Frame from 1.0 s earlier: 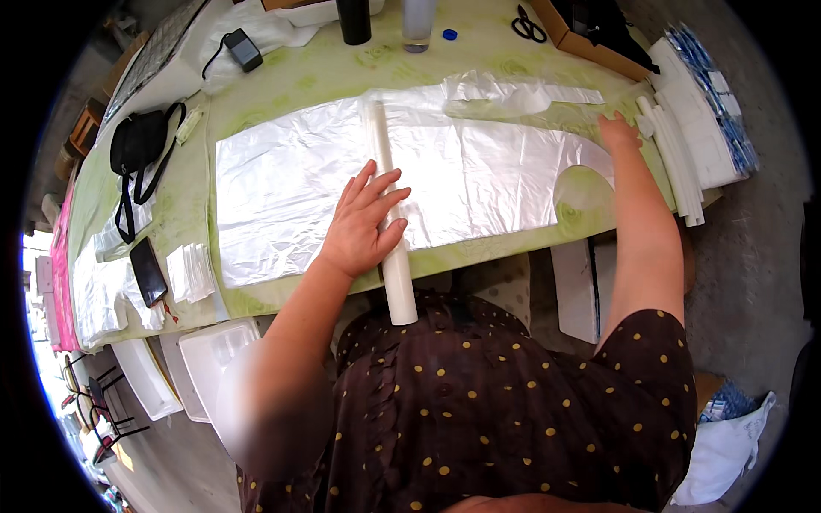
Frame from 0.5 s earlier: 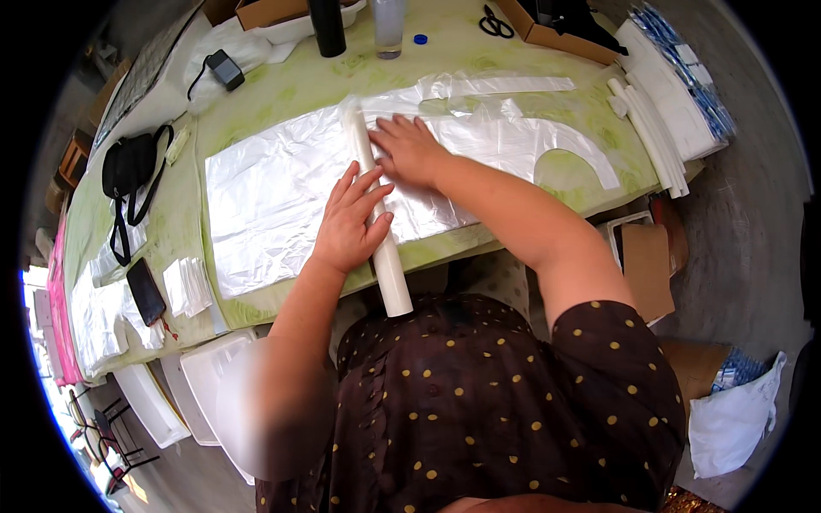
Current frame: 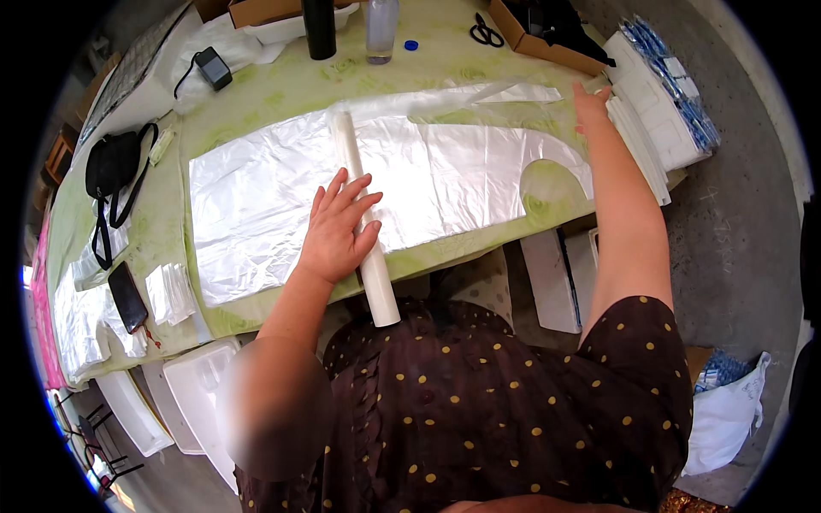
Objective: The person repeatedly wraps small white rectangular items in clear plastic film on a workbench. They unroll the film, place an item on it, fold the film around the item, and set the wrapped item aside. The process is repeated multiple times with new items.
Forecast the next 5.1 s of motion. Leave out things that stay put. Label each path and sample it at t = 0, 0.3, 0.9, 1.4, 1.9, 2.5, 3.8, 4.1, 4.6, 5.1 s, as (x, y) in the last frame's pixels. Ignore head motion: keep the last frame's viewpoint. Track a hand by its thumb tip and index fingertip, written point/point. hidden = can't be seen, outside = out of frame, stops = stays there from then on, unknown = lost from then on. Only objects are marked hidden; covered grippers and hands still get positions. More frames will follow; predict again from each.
white rolling tube: (363, 221) (360, 221) (357, 225) (339, 229) (234, 245) (202, 248) (426, 236) (425, 233) (449, 249) (516, 308)
thin white plastic sheet: (321, 200) (317, 202) (309, 207) (305, 205) (229, 223) (201, 226) (406, 219) (407, 218) (400, 210) (394, 200)
left hand: (372, 226)/(376, 199) (369, 224)/(373, 198) (325, 231)/(315, 231) (347, 239)/(349, 220) (224, 254)/(213, 218) (206, 238)/(175, 222) (332, 150)/(305, 135) (341, 149)/(337, 147) (333, 147)/(330, 150) (338, 135)/(320, 128)
right hand: (571, 79)/(604, 83) (446, 152)/(452, 119) (339, 228)/(328, 202) (394, 266)/(384, 262) (429, 281)/(424, 276) (448, 281)/(444, 276) (467, 300)/(453, 249) (482, 307)/(462, 260) (498, 318)/(487, 261) (564, 356)/(554, 331)

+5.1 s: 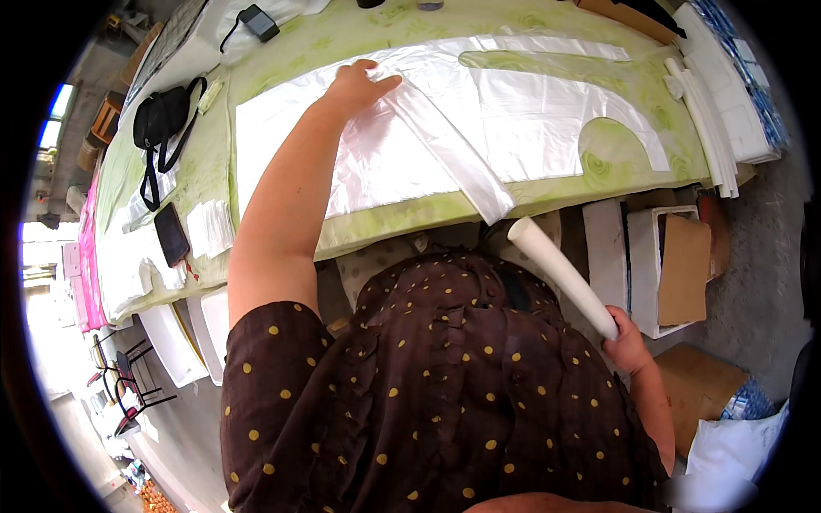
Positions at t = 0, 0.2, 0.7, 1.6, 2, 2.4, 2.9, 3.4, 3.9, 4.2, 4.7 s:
white rolling tube: (564, 277) (579, 231) (475, 138) (508, 90) stops
thin white plastic sheet: (449, 146) (459, 153) (450, 207) (436, 148) (443, 156) (444, 206) (442, 166) (441, 164) (457, 151) (468, 151) (455, 156)
left hand: (389, 78)/(373, 72) (439, 150)/(439, 101) (436, 223)/(474, 198) (428, 182)/(394, 132) (453, 194)/(448, 138) (433, 234)/(448, 184) (424, 177)/(414, 130) (438, 192)/(439, 148) (453, 180)/(450, 137) (461, 182)/(454, 134) (457, 175)/(450, 132)
right hand: (605, 341)/(601, 311) (605, 311)/(606, 280) (554, 163)/(547, 131) (452, 165)/(462, 166) (453, 156)/(464, 138) (472, 233)/(468, 204) (460, 184)/(466, 178) (455, 172)/(460, 161) (460, 160)/(461, 129) (464, 147)/(467, 123) (304, 364)/(284, 376)

